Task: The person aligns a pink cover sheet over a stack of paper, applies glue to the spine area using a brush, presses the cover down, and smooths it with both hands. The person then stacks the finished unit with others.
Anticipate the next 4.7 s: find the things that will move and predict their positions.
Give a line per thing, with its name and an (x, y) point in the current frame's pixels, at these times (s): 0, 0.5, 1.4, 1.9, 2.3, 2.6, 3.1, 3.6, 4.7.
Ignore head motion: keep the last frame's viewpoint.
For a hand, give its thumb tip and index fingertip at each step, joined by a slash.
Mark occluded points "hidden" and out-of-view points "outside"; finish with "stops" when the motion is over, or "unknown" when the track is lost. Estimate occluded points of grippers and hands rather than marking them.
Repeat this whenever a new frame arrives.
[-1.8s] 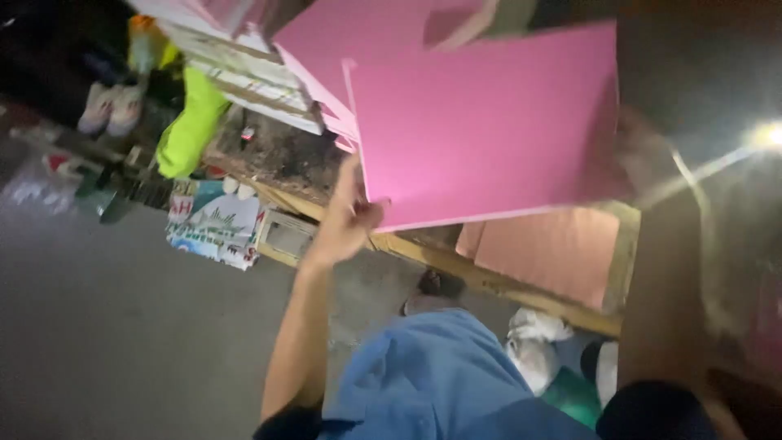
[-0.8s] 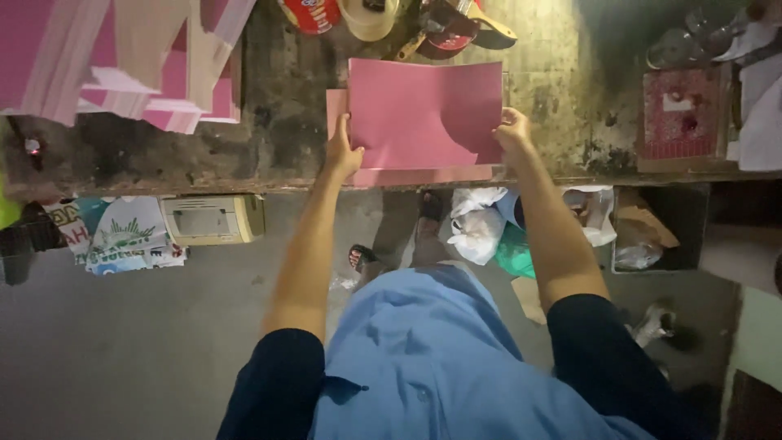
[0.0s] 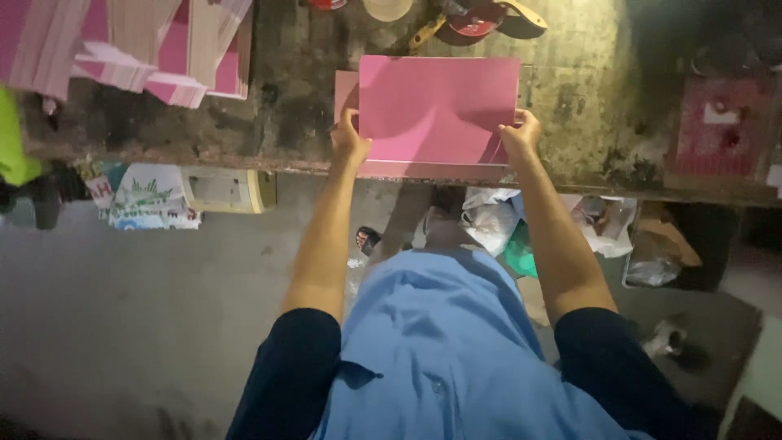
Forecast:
pink-covered paper stack: (437, 110) (437, 113) (435, 111) (439, 112) (437, 110) (436, 110) (432, 109) (426, 112) (421, 115)
left hand: (373, 141)/(361, 114) (365, 135)/(358, 121) (371, 144)/(355, 128) (375, 146)/(359, 131) (370, 141)/(354, 126) (372, 144)/(358, 132) (371, 145)/(358, 130) (491, 93)/(486, 65) (508, 73)/(501, 62)
right hand: (496, 130)/(505, 113) (497, 132)/(502, 113) (503, 129)/(510, 120) (507, 131)/(512, 122) (507, 128)/(513, 117) (502, 128)/(504, 116) (507, 123)/(507, 114) (486, 172)/(479, 174) (509, 163)/(481, 175)

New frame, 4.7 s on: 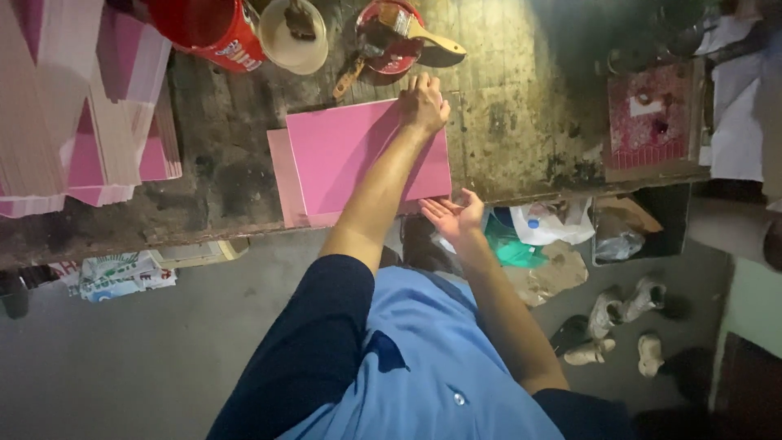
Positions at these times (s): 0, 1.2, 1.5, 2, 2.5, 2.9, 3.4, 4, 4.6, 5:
left hand: (444, 100)/(435, 90) (304, 117)/(306, 110) (308, 114)/(309, 112) (324, 125)/(306, 106) (334, 213)/(303, 184) (338, 208)/(303, 188) (338, 214)/(327, 186) (339, 218)/(348, 189) (347, 206)/(351, 183) (346, 210)/(358, 176)
right hand: (460, 191)/(439, 202) (365, 210)/(353, 214) (350, 205)/(335, 213) (351, 207)/(343, 213) (449, 204)/(462, 178) (445, 198)/(453, 197) (447, 203)/(449, 181) (442, 194)/(433, 185) (435, 197)/(437, 193) (418, 202)/(418, 188)

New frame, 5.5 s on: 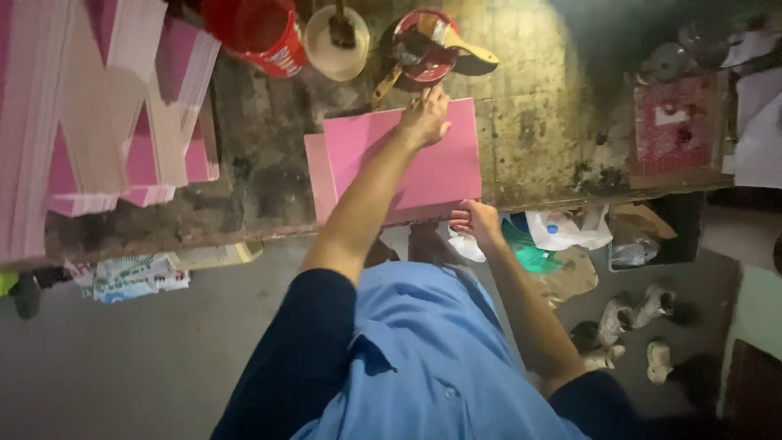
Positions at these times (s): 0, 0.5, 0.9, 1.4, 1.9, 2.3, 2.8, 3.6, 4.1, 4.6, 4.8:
left hand: (448, 126)/(445, 105) (455, 112)/(452, 102) (460, 113)/(456, 99) (461, 133)/(457, 98) (459, 135)/(455, 103) (362, 126)/(376, 109) (343, 136)/(339, 120) (366, 199)/(373, 168) (391, 107)/(379, 82) (390, 93)/(381, 81) (387, 92)/(381, 87)
right hand: (462, 202)/(459, 204) (462, 192)/(456, 202) (477, 197)/(466, 204) (481, 189)/(470, 202) (469, 193)/(469, 205) (412, 215)/(409, 218) (372, 209)/(365, 220) (417, 193)/(408, 159) (458, 75)/(469, 44) (474, 78)/(470, 60) (473, 81)/(468, 70)

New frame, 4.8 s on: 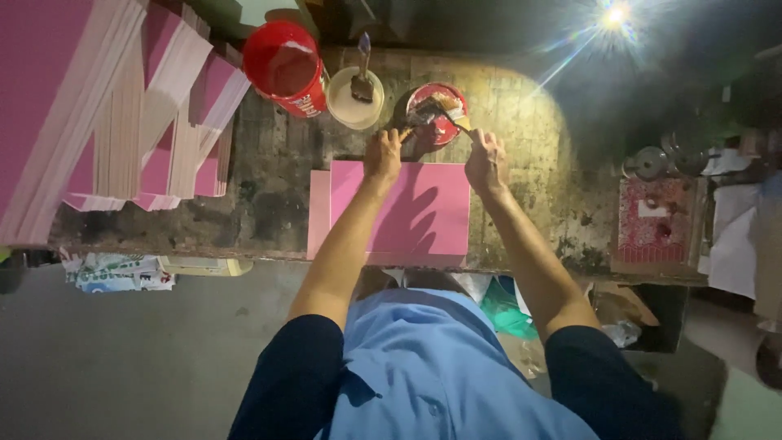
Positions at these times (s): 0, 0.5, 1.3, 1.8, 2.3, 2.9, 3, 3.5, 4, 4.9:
wide paintbrush with yellow handle: (456, 119) (440, 110) (440, 114) (459, 103) (452, 114) (448, 131) (449, 128) (440, 121) stops
metal scraper with wooden handle: (411, 127) (406, 132) (404, 132) (408, 131) (418, 141) (411, 134) (408, 134) (411, 134) (412, 135) (409, 141)
left hand: (398, 143)/(392, 139) (410, 143)/(403, 149) (407, 143)/(402, 152) (411, 147)/(402, 157) (419, 152)/(410, 144) (406, 146)/(399, 146) (403, 143)/(400, 150) (409, 143)/(408, 150) (406, 146)/(403, 156) (403, 147)/(398, 159)
right hand: (475, 149)/(472, 139) (453, 131)/(440, 119) (451, 128)/(445, 114) (459, 117)/(456, 112) (455, 147)/(455, 135) (453, 143)/(457, 137) (453, 139)/(456, 134) (452, 137)/(445, 133) (453, 119)/(453, 126) (440, 113)/(459, 112)

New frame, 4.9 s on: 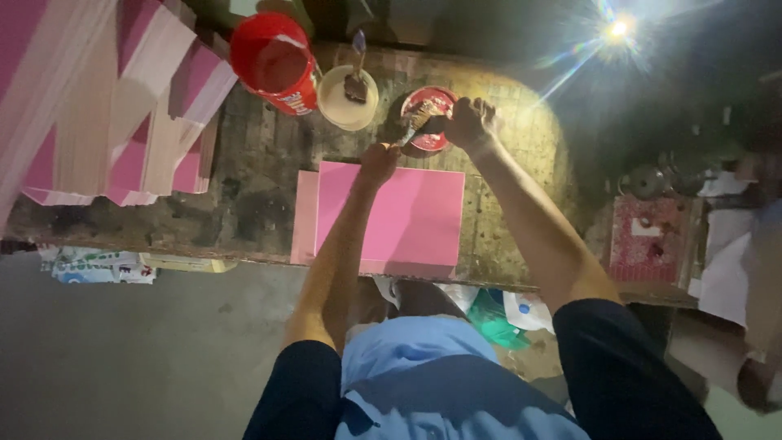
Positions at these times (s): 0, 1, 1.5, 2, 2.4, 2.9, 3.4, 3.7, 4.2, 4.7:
wide paintbrush with yellow handle: (437, 121) (438, 120) (456, 139) (485, 170) (387, 253) (331, 279) (368, 285) (338, 276) (374, 281) (344, 277)
metal scraper with wooden handle: (404, 139) (407, 137) (399, 133) (383, 140) (383, 140) hidden hidden hidden hidden hidden
left hand: (398, 145)/(392, 158) (396, 143)/(392, 158) (390, 141)/(358, 127) (359, 203)/(361, 188) (327, 238)/(344, 216) (319, 234)/(341, 214) (323, 229)/(336, 215) (318, 230)/(337, 216) (320, 231)/(338, 216) (310, 231)/(343, 211)
right hand: (437, 113)/(457, 112) (441, 126)/(446, 115) (468, 149)/(473, 139) (491, 187)/(484, 192) (412, 256)/(400, 255) (347, 274)/(339, 278) (380, 291)/(375, 288) (352, 282)/(347, 284) (390, 298)/(399, 289) (368, 277)/(369, 273)

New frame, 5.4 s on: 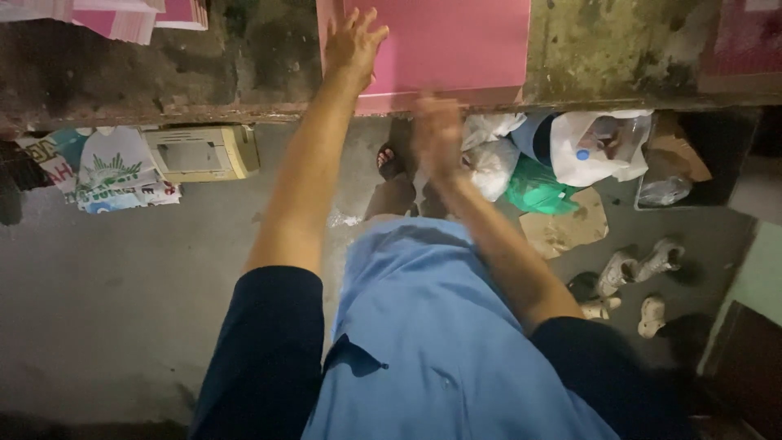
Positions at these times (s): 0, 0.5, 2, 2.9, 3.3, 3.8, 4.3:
wide paintbrush with yellow handle: (415, 105) (527, 96) (407, 111) (477, 101) (512, 101) (477, 103) (497, 89)
right hand: (425, 124)/(431, 113) (537, 104)/(527, 102) (430, 114)/(438, 111) (503, 108)/(507, 93) (523, 105)/(513, 101) (497, 114)/(500, 96) (525, 97)/(536, 93)

